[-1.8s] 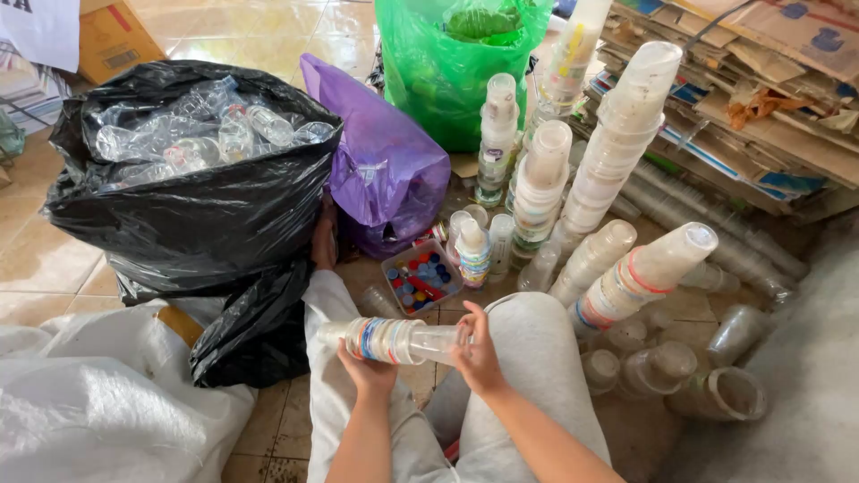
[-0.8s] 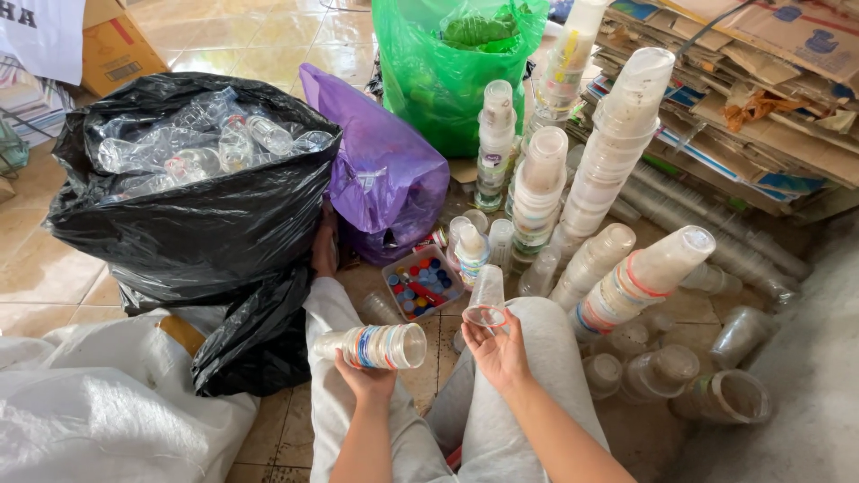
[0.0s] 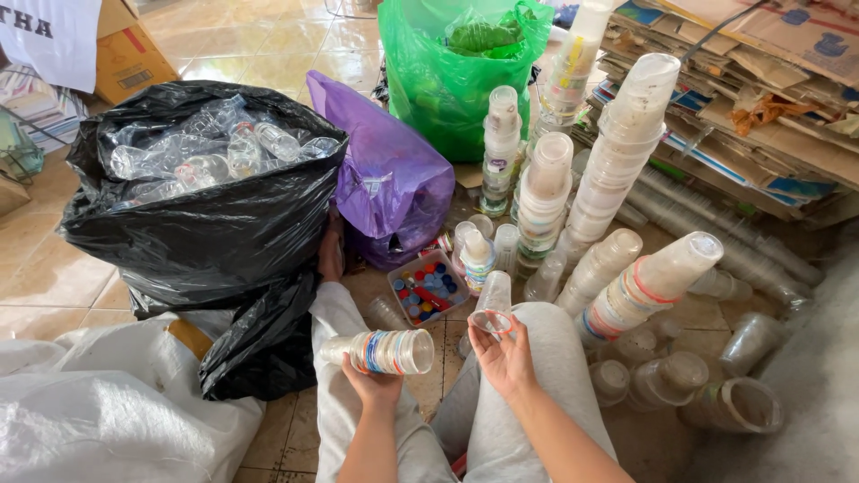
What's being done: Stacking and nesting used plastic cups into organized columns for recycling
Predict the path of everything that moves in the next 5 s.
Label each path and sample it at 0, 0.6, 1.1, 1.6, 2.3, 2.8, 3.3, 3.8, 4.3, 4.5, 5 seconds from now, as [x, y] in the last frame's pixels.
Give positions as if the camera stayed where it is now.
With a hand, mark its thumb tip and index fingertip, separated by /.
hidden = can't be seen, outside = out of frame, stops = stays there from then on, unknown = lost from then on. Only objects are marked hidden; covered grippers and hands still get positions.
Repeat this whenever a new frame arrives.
clear plastic cup: [493, 305] [490, 302] [511, 289] [787, 262] [727, 261] [685, 267] stops
right hand: [514, 317]/[488, 313] [511, 314]/[485, 313] [519, 315]/[495, 296] [726, 269]/[820, 251] [678, 266]/[748, 243] [646, 280]/[698, 268] [642, 289]/[683, 269] [642, 284]/[688, 263] [629, 300]/[717, 276] [635, 303]/[730, 300] [422, 383]/[430, 342]

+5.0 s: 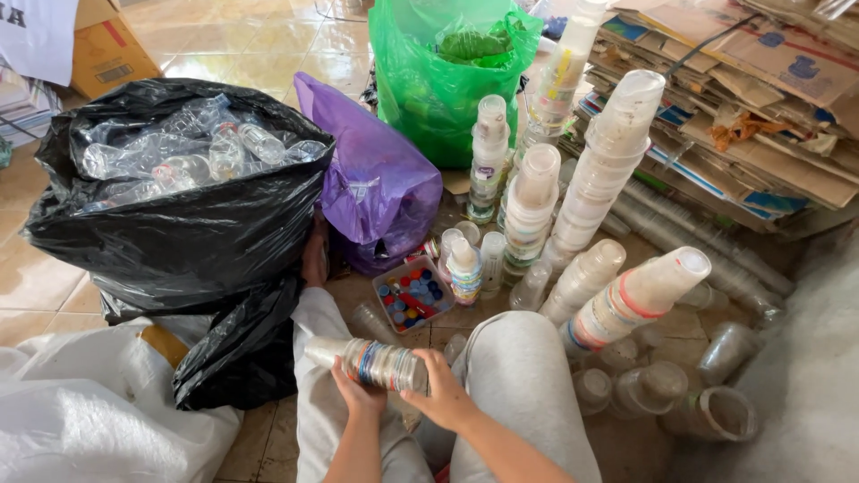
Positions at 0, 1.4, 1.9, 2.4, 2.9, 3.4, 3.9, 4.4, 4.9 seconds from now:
left hand: [335, 358]/[360, 346] [332, 362]/[359, 351] [334, 360]/[361, 349] [336, 358]/[366, 348] [337, 357]/[366, 347] [341, 354]/[372, 346] [359, 349]/[382, 340] [371, 347]/[379, 336] [374, 345]/[377, 335]

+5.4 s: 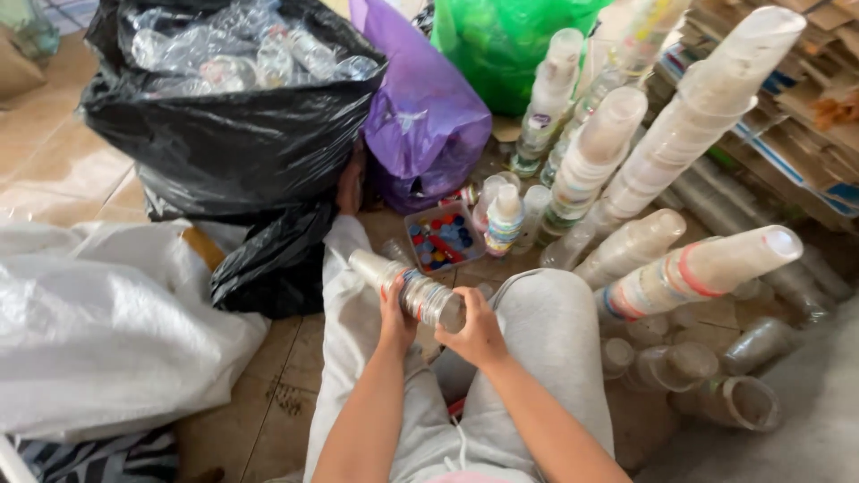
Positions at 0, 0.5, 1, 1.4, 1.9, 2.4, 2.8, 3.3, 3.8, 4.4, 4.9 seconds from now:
left hand: [401, 274]/[397, 270] [402, 271]/[391, 270] [401, 274]/[391, 274] [408, 273]/[386, 276] [407, 271]/[389, 274] [406, 275]/[389, 277] [406, 275]/[392, 274] [408, 277]/[394, 276] [413, 273]/[368, 284] [411, 276]/[374, 280] [400, 277]/[381, 286]
right hand: [440, 329]/[455, 293] [433, 327]/[450, 286] [436, 318]/[448, 285] [448, 302]/[457, 285] [450, 300]/[457, 279] [450, 299]/[464, 284] [448, 304]/[462, 288] [455, 309]/[464, 290] [453, 312]/[462, 311] [467, 308]/[469, 318] [457, 309]/[463, 313]

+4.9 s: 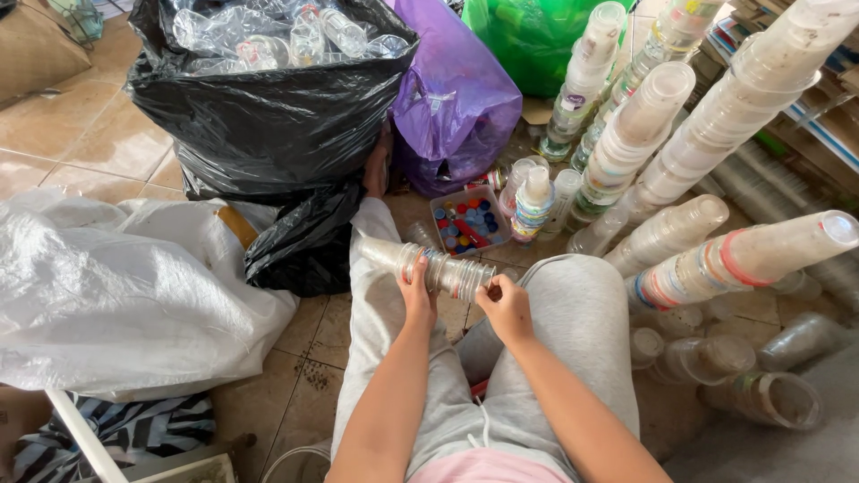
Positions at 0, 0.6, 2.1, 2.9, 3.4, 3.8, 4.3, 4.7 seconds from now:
clear plastic cup: [470, 280] [480, 271] [804, 253] [807, 251] [798, 256] [790, 254] [782, 241] [797, 244]
left hand: [424, 259]/[405, 269] [403, 262]/[407, 259] [395, 273]/[407, 267] [396, 274]/[409, 268] [397, 274]/[408, 270] stops
right hand: [481, 291]/[487, 295] [490, 283]/[492, 285] [792, 300]/[807, 300] [857, 260]/outside [787, 263]/[848, 248] [730, 242]/[837, 244] [722, 231]/[826, 234] [748, 220]/[843, 235]

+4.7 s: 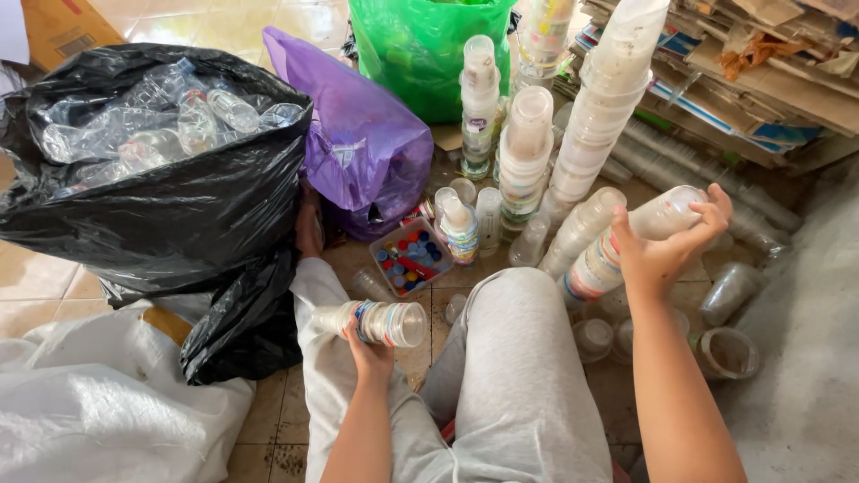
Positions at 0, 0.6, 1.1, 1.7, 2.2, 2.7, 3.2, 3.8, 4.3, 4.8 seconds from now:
clear plastic cup: hidden hidden hidden hidden hidden hidden [423, 320] [430, 316] [463, 276] [721, 231]
left hand: [350, 318]/[363, 313] [349, 318]/[364, 313] [352, 315]/[365, 312] [374, 307]/[366, 305] [370, 301]/[363, 302] [362, 299]/[352, 311] [363, 300]/[352, 312] [368, 300]/[361, 307] [337, 306]/[357, 302] [345, 309]/[357, 304]
right hand: [620, 206]/[689, 204] [636, 209]/[713, 207] [459, 292]/[462, 268] [418, 337]/[440, 298] [419, 344]/[438, 309] [421, 342]/[436, 308] [427, 336]/[436, 304] [428, 334]/[444, 305] [482, 285]/[489, 272] [707, 258]/[766, 249]

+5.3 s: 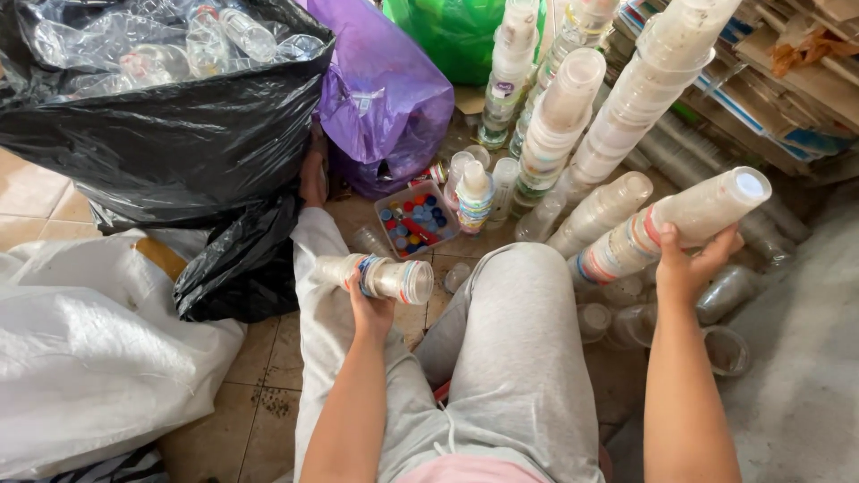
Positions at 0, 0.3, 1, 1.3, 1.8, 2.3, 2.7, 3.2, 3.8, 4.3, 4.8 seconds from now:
short stack of nested plastic cups: [376, 276] [378, 278] [379, 277] [380, 273] [384, 270] [385, 272] [384, 274] [386, 274] [386, 274] [394, 272] [394, 274]
left hand: [356, 271]/[364, 267] [356, 272]/[367, 268] [358, 271]/[370, 268] [356, 265]/[375, 265] [363, 260]/[381, 260] [362, 259]/[383, 258] [361, 259]/[379, 258] [360, 260]/[378, 260] [358, 261]/[377, 262] [378, 262]/[385, 257] [380, 260]/[379, 256]
right hand: [667, 227]/[726, 206] [667, 223]/[725, 200] [692, 246]/[758, 249] [489, 262]/[512, 244] [420, 296]/[440, 268] [420, 298]/[443, 274] [423, 298]/[442, 274] [426, 300]/[443, 273] [432, 304]/[443, 269] [432, 307]/[445, 276] [423, 310]/[443, 283]

